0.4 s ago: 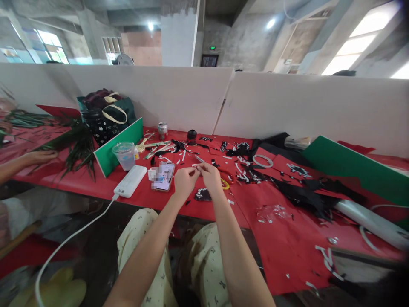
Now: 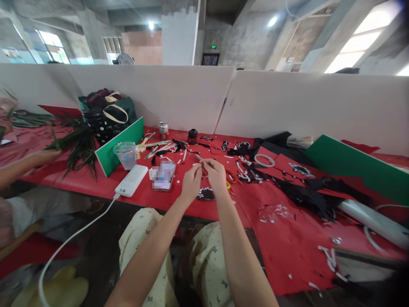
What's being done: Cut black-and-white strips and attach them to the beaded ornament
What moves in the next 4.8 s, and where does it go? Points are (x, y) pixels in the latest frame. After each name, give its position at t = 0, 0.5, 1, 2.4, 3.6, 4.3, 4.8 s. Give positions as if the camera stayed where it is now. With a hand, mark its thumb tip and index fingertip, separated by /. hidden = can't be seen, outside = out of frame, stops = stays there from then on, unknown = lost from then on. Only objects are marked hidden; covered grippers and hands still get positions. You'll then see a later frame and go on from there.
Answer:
small thin black-and-white strip: (202, 165) (201, 165) (201, 164) hidden hidden (168, 166) (179, 166)
left hand: (203, 168)/(207, 168) (203, 167)/(203, 174) (204, 170)/(204, 167) (155, 165)/(157, 168) (157, 166)/(158, 171) (169, 165)/(169, 175) (179, 159)/(184, 173)
right hand: (204, 162)/(200, 163) (205, 167)/(197, 160) (206, 172)/(199, 163) (162, 203)/(158, 190) (173, 184)/(176, 168) (171, 176)/(167, 169) (185, 168)/(180, 169)

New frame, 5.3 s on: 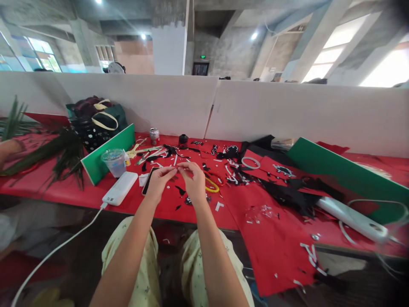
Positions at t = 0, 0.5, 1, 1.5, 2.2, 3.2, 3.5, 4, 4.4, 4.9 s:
right hand: (181, 167)/(177, 166) (182, 168)/(183, 164) (185, 168)/(187, 165) (183, 170)/(185, 169) (182, 168)/(188, 169) (181, 168)/(179, 163) (180, 169)/(178, 168) stops

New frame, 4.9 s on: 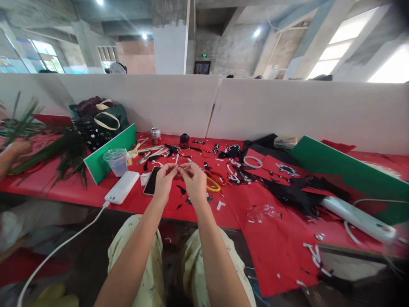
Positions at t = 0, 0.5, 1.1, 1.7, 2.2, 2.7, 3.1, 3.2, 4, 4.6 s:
small thin black-and-white strip: (178, 166) (179, 167) (181, 169) (182, 169) (189, 164) (191, 165) (183, 165) (182, 165) (179, 169) (182, 168)
left hand: (178, 167)/(177, 167) (180, 167)/(181, 167) (181, 170)/(181, 173) (180, 170)/(178, 170) (188, 167)/(190, 164) (191, 167)/(194, 166) (182, 166)/(182, 166) (181, 165)/(180, 165) (178, 166)/(175, 166) (181, 167)/(180, 167)
right hand: (180, 168)/(179, 168) (181, 168)/(181, 170) (181, 168)/(182, 171) (186, 167)/(187, 170) (191, 163)/(189, 169) (192, 164)/(191, 171) (184, 168)/(186, 174) (183, 168)/(185, 175) (183, 168)/(181, 173) (190, 169)/(188, 170)

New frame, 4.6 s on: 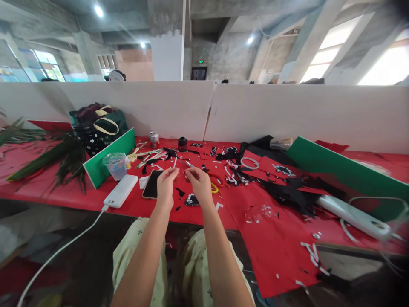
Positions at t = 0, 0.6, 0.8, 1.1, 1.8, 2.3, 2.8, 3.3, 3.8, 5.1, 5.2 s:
scissors with yellow and red handles: (212, 186) (212, 186) (212, 186) (206, 183) (179, 169) (175, 179) (179, 184) (182, 185) stops
small thin black-and-white strip: (180, 170) (174, 168) (174, 168) (172, 168) (164, 160) (161, 153) (163, 155) (164, 154) (164, 157) stops
left hand: (178, 169)/(178, 169) (176, 169)/(176, 169) (175, 167)/(175, 167) (174, 166)/(173, 167) (165, 159)/(162, 160) (162, 154)/(160, 154) (164, 156)/(161, 157) (165, 156)/(162, 156) (165, 158)/(161, 158) (168, 159)/(165, 160) (168, 159)/(165, 160)
right hand: (187, 171)/(185, 172) (202, 172)/(202, 168) (209, 175)/(212, 177) unknown

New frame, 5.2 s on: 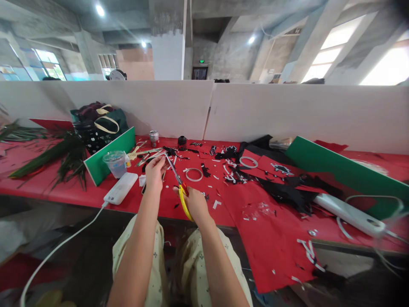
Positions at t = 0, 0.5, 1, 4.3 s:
scissors with yellow and red handles: (180, 183) (180, 182) (177, 184) (188, 182)
left hand: (168, 157)/(164, 157) (167, 156)/(165, 158) (166, 157)/(165, 155) (161, 151)/(155, 150)
right hand: (175, 187)/(182, 196) (176, 187)/(182, 196) (168, 195)/(176, 194) (178, 189)/(183, 189)

